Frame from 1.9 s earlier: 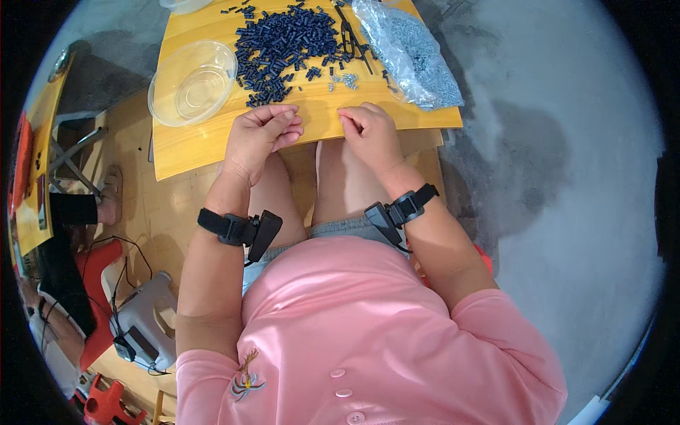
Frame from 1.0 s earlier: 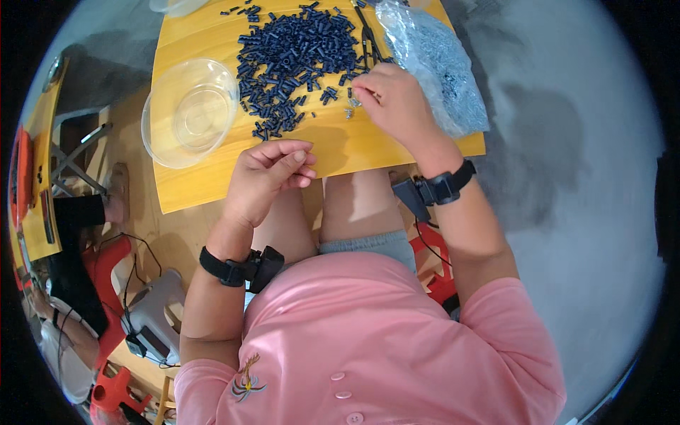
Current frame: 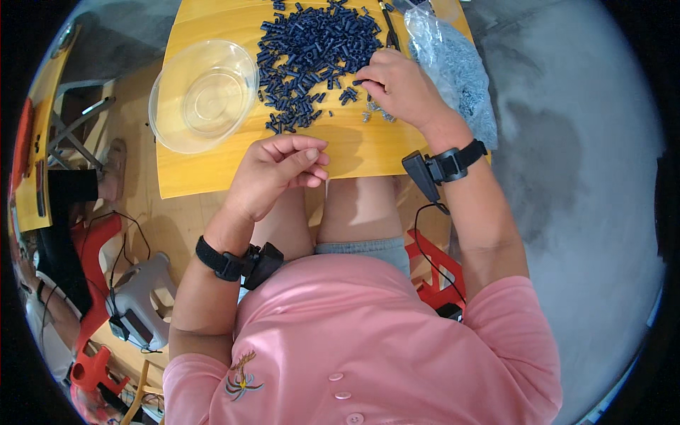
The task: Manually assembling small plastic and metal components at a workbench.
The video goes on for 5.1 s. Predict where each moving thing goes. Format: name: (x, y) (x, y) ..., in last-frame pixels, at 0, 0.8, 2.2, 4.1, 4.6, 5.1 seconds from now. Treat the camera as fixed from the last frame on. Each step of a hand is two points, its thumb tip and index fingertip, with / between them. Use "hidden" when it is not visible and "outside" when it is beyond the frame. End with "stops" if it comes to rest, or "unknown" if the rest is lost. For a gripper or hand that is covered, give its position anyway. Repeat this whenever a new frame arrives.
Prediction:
dark blue plastic sleeve: (358, 82) hidden hidden (311, 151) stops
left hand: (310, 150)/(322, 144) (315, 172)/(317, 168) (324, 175)/(323, 161) (309, 155)/(311, 147) stops
right hand: (368, 83)/(365, 80) (332, 188)/(339, 186) (331, 169)/(331, 163) (406, 131)/(408, 126) (397, 126)/(396, 121) (391, 118)/(391, 116)

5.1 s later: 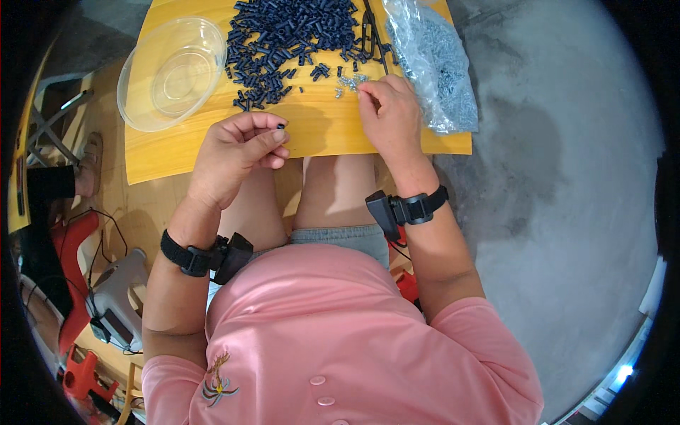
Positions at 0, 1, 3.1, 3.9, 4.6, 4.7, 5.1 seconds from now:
dark blue plastic sleeve: (280, 126) hidden (274, 130) stops
right hand: (367, 94)/(367, 92) (379, 104)/(380, 104) (366, 113)/(368, 112) (380, 121)/(381, 118) (367, 114)/(367, 111) stops

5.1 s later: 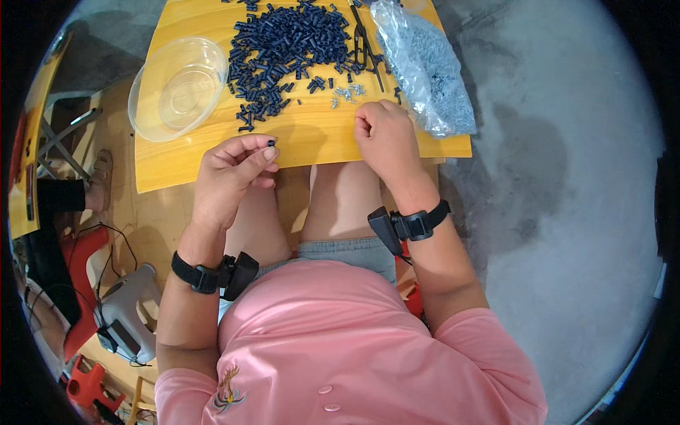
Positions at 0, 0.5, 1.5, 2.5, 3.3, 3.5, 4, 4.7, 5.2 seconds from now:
dark blue plastic sleeve: (271, 142) (281, 140) (295, 166) (286, 165) (283, 165) (284, 165) (280, 163) (279, 155) (283, 159)
small metal spring: hidden (356, 105) (298, 160) (292, 161) (285, 160) (285, 160) hidden hidden hidden
left hand: (270, 151)/(272, 140) (279, 150)/(280, 138) (292, 182)/(294, 163) (280, 179)/(287, 162) (281, 178)/(283, 164) (282, 179)/(284, 165) (275, 172)/(280, 163) (271, 162)/(280, 156) (279, 167)/(287, 162)
right hand: (364, 121)/(366, 121) (359, 110)/(358, 108) (299, 160)/(298, 156) (297, 158)/(296, 154) (288, 158)/(288, 154) (289, 159)/(288, 154) (287, 162)/(286, 156) (289, 174)/(284, 154) (295, 180)/(291, 158)

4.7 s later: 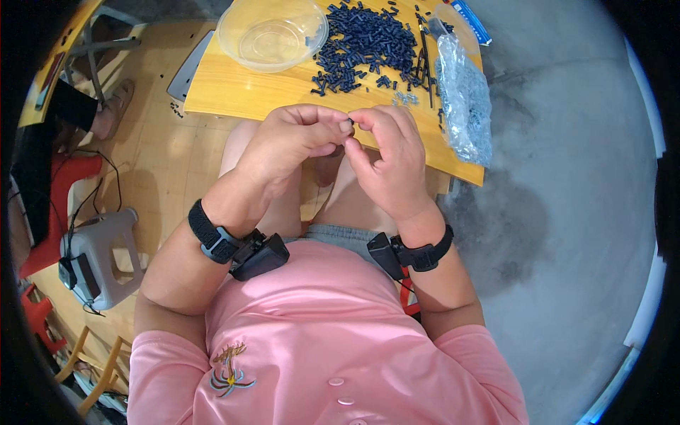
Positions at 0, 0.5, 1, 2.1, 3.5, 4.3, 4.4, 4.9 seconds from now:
dark blue plastic sleeve: (350, 121) (351, 126) (346, 129) (347, 123) (349, 102) (347, 126) (349, 127) (358, 132)
small dark plastic plunger: hidden hidden hidden (395, 84) (361, 116) (356, 139) (358, 140) (370, 143)
left hand: (344, 123)/(348, 123) (348, 131)/(350, 131) (348, 135)/(350, 134) (342, 123)/(341, 124) (346, 104)/(345, 105) (346, 134)/(343, 126) unknown
right hand: (353, 141)/(360, 120) (355, 148)/(364, 126) (353, 148)/(362, 133) (403, 90)/(403, 91) (372, 125)/(379, 119) (367, 150)/(371, 140) (369, 151)/(373, 139) (374, 149)/(366, 144)

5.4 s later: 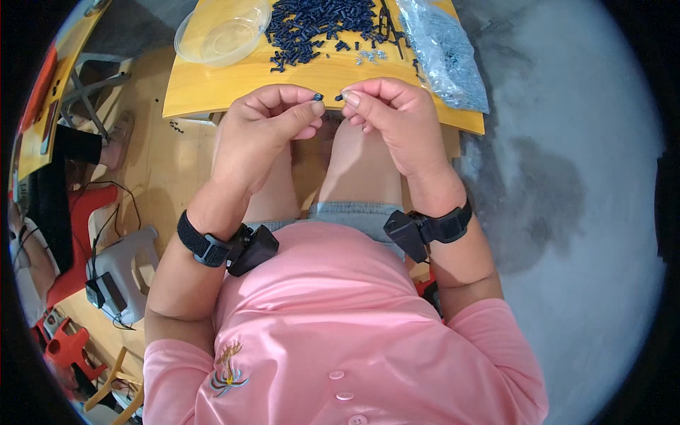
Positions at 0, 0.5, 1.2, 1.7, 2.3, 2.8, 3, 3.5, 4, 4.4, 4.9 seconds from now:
dark blue plastic sleeve: (318, 97) (321, 107) (325, 111) (328, 110) (326, 112) (322, 113) (323, 118) (324, 114) (317, 113) (318, 108) (320, 114)
small dark plastic plunger: (339, 98) (332, 103) (333, 109) (333, 106) (331, 109) (330, 109) (329, 109) (328, 109) (323, 103) (320, 102) (320, 108)
left hand: (315, 105)/(313, 98) (317, 118)/(317, 105) (321, 121)/(322, 113) (323, 120)/(323, 109) (322, 120)/(321, 112) (320, 118)/(320, 113) (312, 114)/(320, 111) (314, 117)/(322, 121) (305, 106)/(317, 109) (310, 109)/(320, 112) (313, 116)/(319, 117)
right hand: (350, 97)/(344, 94) (344, 102)/(345, 99) (344, 106)/(348, 105) (345, 104)/(350, 102) (342, 106)/(346, 103) (334, 107)/(339, 107) (335, 108)/(341, 106) (333, 120)/(336, 111) (321, 126)/(332, 102) (322, 127)/(329, 99) (316, 132)/(325, 110)

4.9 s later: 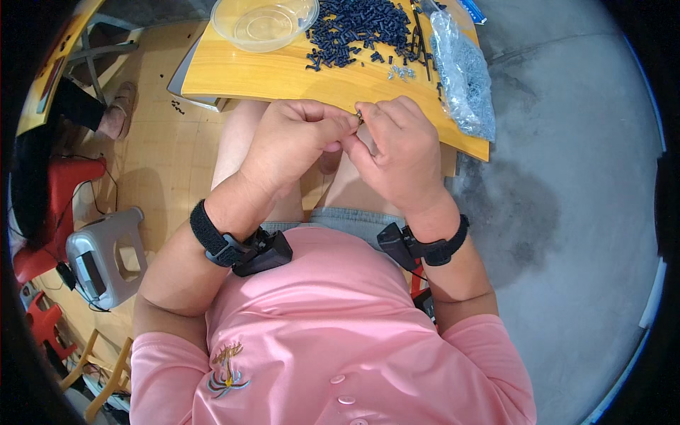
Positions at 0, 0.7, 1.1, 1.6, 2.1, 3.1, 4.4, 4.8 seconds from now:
dark blue plastic sleeve: (358, 120) (347, 126) (344, 123) (340, 119) (357, 106) hidden (382, 146) (373, 143)
small dark plastic plunger: (359, 115) (345, 115) (349, 112) (355, 106) (362, 101) hidden (384, 145) (376, 143)
left hand: (352, 122)/(355, 123) (340, 119)/(343, 126) (338, 115)/(343, 117) (334, 103)/(342, 112) (357, 112)/(360, 116) (354, 131)/(362, 128) (381, 147)/(381, 155) (373, 147)/(370, 152)
right hand: (351, 138)/(365, 117) (341, 134)/(352, 122) (349, 136)/(357, 127) (344, 129)/(358, 126) (357, 126)/(373, 118) (363, 147)/(373, 142) (404, 265)/(414, 249) (399, 280)/(404, 268)

